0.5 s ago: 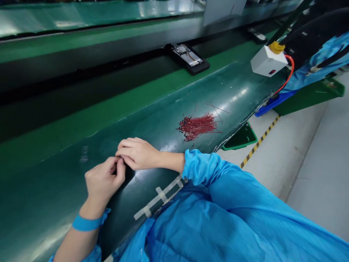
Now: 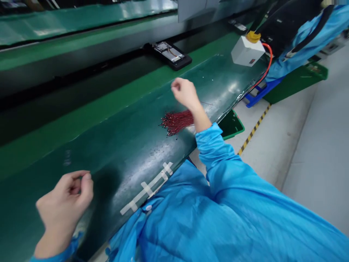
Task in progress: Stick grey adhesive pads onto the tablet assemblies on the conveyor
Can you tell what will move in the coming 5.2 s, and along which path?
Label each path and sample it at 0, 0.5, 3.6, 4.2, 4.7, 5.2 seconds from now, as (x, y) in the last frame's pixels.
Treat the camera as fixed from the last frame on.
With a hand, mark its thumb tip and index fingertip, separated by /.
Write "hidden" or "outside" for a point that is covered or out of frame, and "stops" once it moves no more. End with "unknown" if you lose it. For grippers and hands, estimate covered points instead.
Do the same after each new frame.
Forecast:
clear plastic bag of red wires: hidden hidden (87, 165) (89, 158) (84, 160) (97, 154)
left hand: (90, 174)/(85, 171) (110, 168)/(106, 166) (84, 181)/(90, 179) (67, 168)/(88, 171) (65, 171)/(78, 168) (66, 175)/(73, 178)
right hand: (173, 90)/(170, 90) (181, 111)/(179, 109) (67, 116)/(104, 119) (85, 118)/(109, 120) (61, 125)/(82, 126) (111, 124)/(115, 118)

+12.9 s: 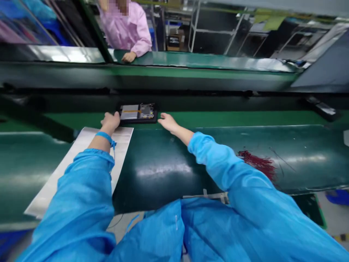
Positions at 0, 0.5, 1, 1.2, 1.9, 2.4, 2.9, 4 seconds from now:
open tablet assembly on black tray: (138, 112) (154, 125) (194, 162) (197, 160) stops
single thin red wire: hidden hidden hidden hidden hidden (199, 174) hidden (205, 182)
left hand: (131, 109)/(127, 106) (154, 130)/(150, 129) (202, 199)/(203, 194) (205, 207)/(204, 201) (207, 184)/(206, 183) (204, 186)/(206, 187) (205, 214)/(206, 215) (197, 193)/(202, 188)
right hand: (159, 121)/(157, 119) (177, 121)/(175, 118) (250, 141)/(244, 140) (259, 146)/(254, 146) (227, 166)/(228, 169) (209, 186)/(209, 190) (213, 218)/(207, 200) (211, 188)/(210, 190)

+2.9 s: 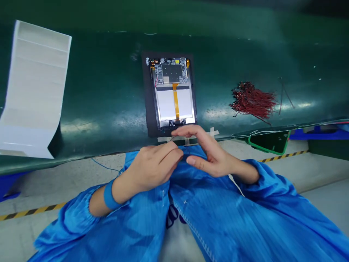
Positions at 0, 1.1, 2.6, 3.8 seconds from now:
left hand: (177, 157)/(179, 157) (171, 135)/(178, 129) (174, 136)/(186, 128) unknown
right hand: (185, 161)/(180, 142) (190, 129)/(190, 132) (195, 120)/(194, 123) (188, 88)/(193, 95)

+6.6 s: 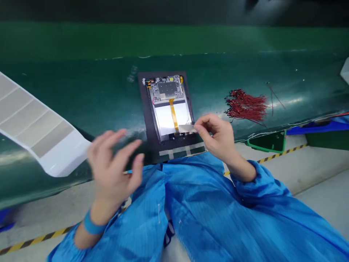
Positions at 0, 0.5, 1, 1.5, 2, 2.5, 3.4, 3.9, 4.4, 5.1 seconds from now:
grey adhesive pad: (187, 129) (173, 136) (172, 136) (172, 136) (171, 137) (171, 137) (174, 135) stops
right hand: (197, 126)/(199, 130) (179, 135)/(181, 138) (180, 135)/(181, 138) (181, 135)/(182, 138) (181, 135)/(182, 138) (181, 135)/(182, 137) (185, 134)/(182, 135) (186, 139)/(177, 134) (189, 142)/(179, 137) (186, 139)/(177, 134)

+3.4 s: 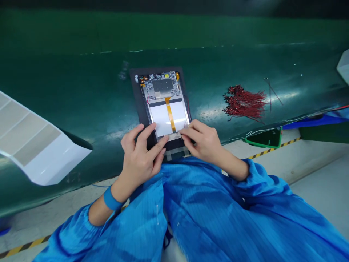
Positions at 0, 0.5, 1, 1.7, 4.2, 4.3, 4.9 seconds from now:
open tablet assembly on black tray: (164, 105) (164, 105) (164, 105) (164, 105) (186, 36) (202, 5) (219, 5)
sheet of grey adhesive pads: (31, 140) (31, 140) (31, 140) (31, 140) outside outside (29, 150)
left hand: (162, 148)/(168, 138) (162, 147)/(169, 135) (158, 151)/(169, 141) (162, 145)/(169, 138) (92, 149)/(68, 121) unknown
right hand: (183, 135)/(180, 135) (184, 139)/(174, 134) (187, 142)/(176, 138) (184, 139)/(175, 134) (179, 71)/(169, 53) (197, 50)/(190, 23) (147, 119)/(132, 111)

